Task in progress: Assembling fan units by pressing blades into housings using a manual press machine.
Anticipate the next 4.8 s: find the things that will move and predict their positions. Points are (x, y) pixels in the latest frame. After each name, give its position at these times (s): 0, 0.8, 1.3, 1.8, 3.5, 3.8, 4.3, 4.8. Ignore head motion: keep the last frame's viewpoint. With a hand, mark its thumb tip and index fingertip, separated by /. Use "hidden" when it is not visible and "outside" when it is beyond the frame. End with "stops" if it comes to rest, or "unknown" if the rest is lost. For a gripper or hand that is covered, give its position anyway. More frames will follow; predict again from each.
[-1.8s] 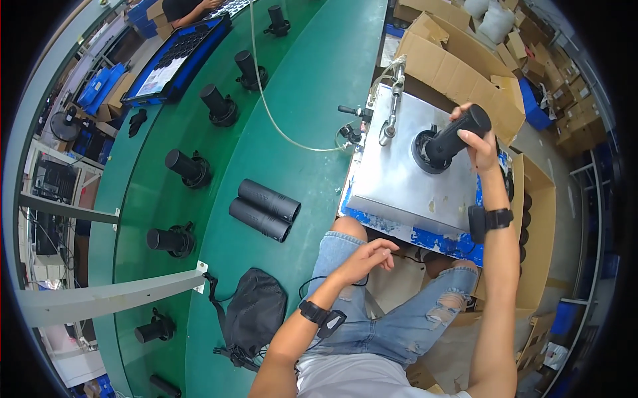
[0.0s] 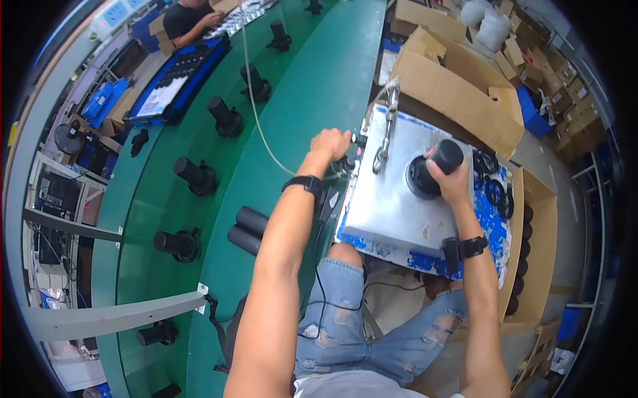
black tube housing with ring base: (435, 168) (332, 290) (295, 324) (158, 252) (176, 243) stops
black spoked plastic ring: hidden hidden hidden hidden (486, 159) (487, 164) (485, 184) (495, 211)
left hand: (347, 131)/(337, 138) (336, 321)/(330, 250) (286, 365)/(299, 299) (174, 246)/(150, 242) (332, 298)/(329, 287) (329, 296)/(326, 284) (336, 290)/(333, 278) (340, 291)/(337, 279)
right hand: (429, 163)/(435, 153) (384, 310)/(348, 250) (416, 294)/(380, 274) (413, 266)/(400, 260) (459, 150)/(474, 140) (463, 164)/(475, 154) (461, 199)/(468, 186) (485, 218)/(491, 209)

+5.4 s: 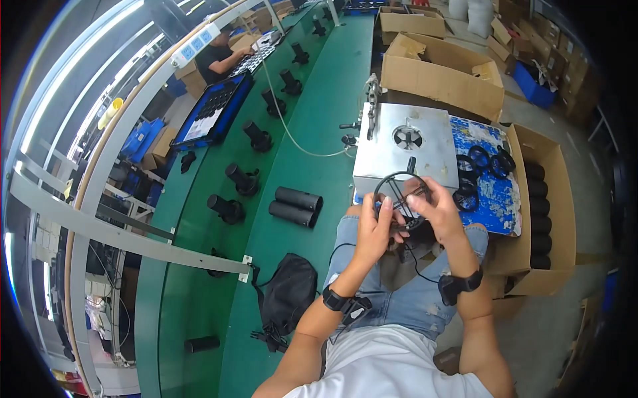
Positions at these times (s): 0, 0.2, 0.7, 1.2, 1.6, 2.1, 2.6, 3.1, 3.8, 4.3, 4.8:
black spoked plastic ring: (402, 200) (405, 198) (411, 195) (419, 190) (412, 142) (411, 132) (411, 135) (413, 133) (415, 134) (413, 134) (410, 134)
black press valve lever: (347, 126) (347, 126) (347, 126) (347, 126) (347, 126) (347, 126) (347, 126) (347, 126) (347, 126) (362, 132) (345, 124)
left hand: (388, 199)/(394, 203) (380, 192)/(396, 200) (388, 200)/(402, 203) (415, 194)/(406, 183) (409, 150)/(404, 136) (411, 141)/(405, 125) (407, 138)/(405, 123) (405, 135)/(400, 120) (335, 130)/(329, 134) (324, 111)/(324, 118) (399, 151)/(402, 135)
right hand: (413, 199)/(409, 184) (415, 205)/(411, 191) (412, 202)/(415, 184) (423, 196)/(426, 184) (417, 152)/(421, 137) (415, 140)/(415, 123) (416, 139)/(420, 125) (416, 137)/(422, 122) (406, 152)/(425, 126) unknown

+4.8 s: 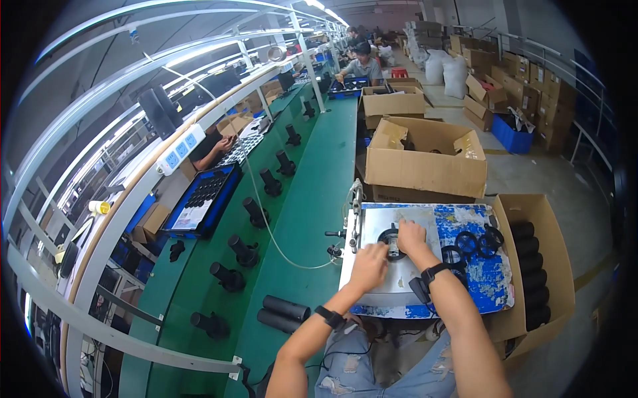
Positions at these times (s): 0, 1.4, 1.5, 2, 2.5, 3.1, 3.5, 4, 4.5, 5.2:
black perforated tube housing: (278, 321) (278, 321) (283, 326) (278, 329) (334, 294) (382, 307) (391, 256) (385, 231) (371, 235) (375, 234)
left hand: (383, 262)/(385, 246) (290, 306)/(278, 302) (276, 312)/(256, 312) (270, 326)/(257, 329) (339, 297)/(328, 281) (354, 308)/(380, 309) (377, 312)/(382, 309) (380, 316)/(386, 313) stops
right hand: (400, 237)/(404, 228) (420, 268)/(423, 268) (419, 274)/(423, 274) (402, 309)/(402, 304) (353, 312)/(354, 281) (424, 302)/(408, 267) (424, 260)/(425, 230) (396, 231)/(403, 220) (391, 219)/(393, 207) (400, 220)/(392, 217)

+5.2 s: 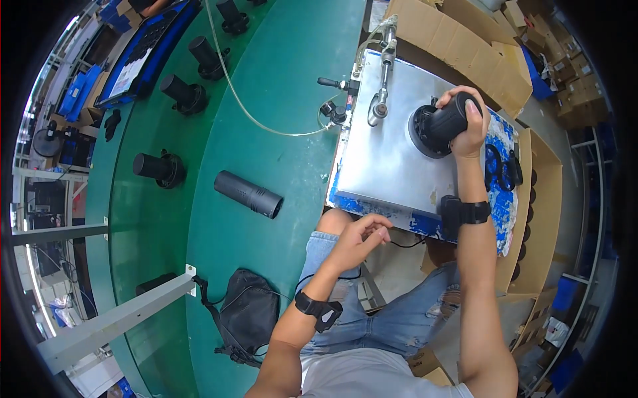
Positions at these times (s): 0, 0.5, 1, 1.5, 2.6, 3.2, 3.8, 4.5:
black perforated tube housing: (449, 119) (457, 117) (468, 120) (370, 368) (144, 242) stops
black spoked plastic ring: hidden hidden hidden hidden hidden (483, 222) (443, 273) (436, 288)
left hand: (384, 232)/(391, 227) (331, 76)/(326, 71) (337, 89)/(326, 83) (398, 269)/(365, 190) (280, 269)/(268, 256) (346, 276)/(351, 271) (425, 270)/(425, 258) (419, 286)/(429, 267)
right hand: (468, 106)/(450, 93) (464, 108)/(449, 94) (465, 104)/(454, 95) (434, 245)/(400, 194) (477, 195)/(480, 191) (492, 220)/(496, 216) (447, 294)/(467, 262) (436, 298)/(449, 264)

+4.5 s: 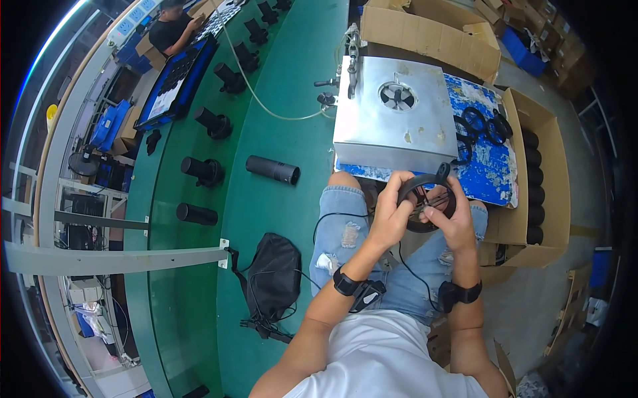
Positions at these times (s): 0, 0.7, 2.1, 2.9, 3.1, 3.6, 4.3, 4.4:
black spoked plastic ring: (426, 202) (404, 100) (396, 97) (397, 96) (395, 99) (412, 95) (396, 94) (396, 94)
black perforated tube housing: (197, 214) (197, 214) (197, 214) (197, 214) (197, 214) (197, 214) (244, 184) (263, 187)
left hand: (408, 200)/(412, 182) (393, 103)/(392, 83) (325, 73)/(317, 83) (397, 116)/(395, 105) (405, 119)/(395, 112) (386, 123)/(383, 110) (242, 153)/(241, 148) (263, 151)/(264, 143)
right hand: (428, 210)/(433, 181) (404, 108)/(408, 94) (396, 116)/(418, 86) (407, 94)/(410, 90) (409, 97)/(411, 93) (424, 90)/(432, 92) (404, 104)/(397, 106) (383, 110)/(372, 115)

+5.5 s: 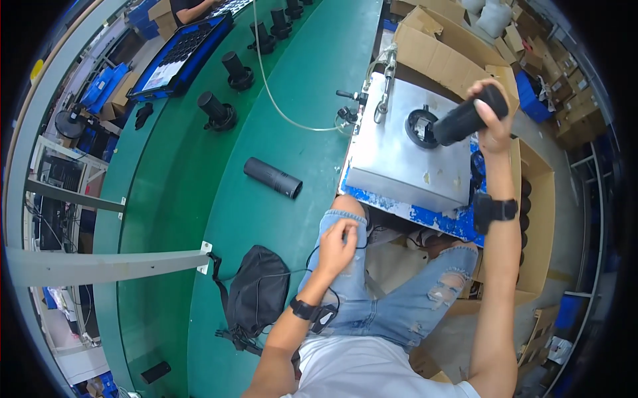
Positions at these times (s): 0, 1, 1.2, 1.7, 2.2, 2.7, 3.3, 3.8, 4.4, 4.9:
black spoked plastic ring: (423, 128) (423, 128) (423, 128) (423, 128) (423, 128) (473, 50) (192, 178) (191, 188) (185, 191) (185, 191)
black perforated tube housing: (469, 116) (433, 109) (431, 106) (434, 105) (438, 102) (535, 22) (179, 163) (176, 180) (168, 183) (168, 183)
black spoked plastic ring: hidden hidden hidden hidden hidden hidden (474, 198) (461, 186) (480, 211) (404, 274)
left hand: (355, 230)/(357, 228) (355, 234)/(357, 233) (357, 234)/(358, 232) (337, 184)/(339, 182) (349, 92)/(340, 103) (325, 91)/(318, 66) (196, 164)/(172, 160) (181, 181)/(158, 176) (337, 213)/(338, 204) (384, 252)/(384, 255)
right hand: (479, 108)/(479, 83) (427, 109)/(440, 99) (430, 116)/(432, 101) (429, 111)/(436, 101) (428, 114)/(435, 103) (492, 87)/(508, 57) (424, 230)/(422, 224) (451, 193)/(457, 177) (464, 222)/(475, 206) (413, 257)/(427, 233)

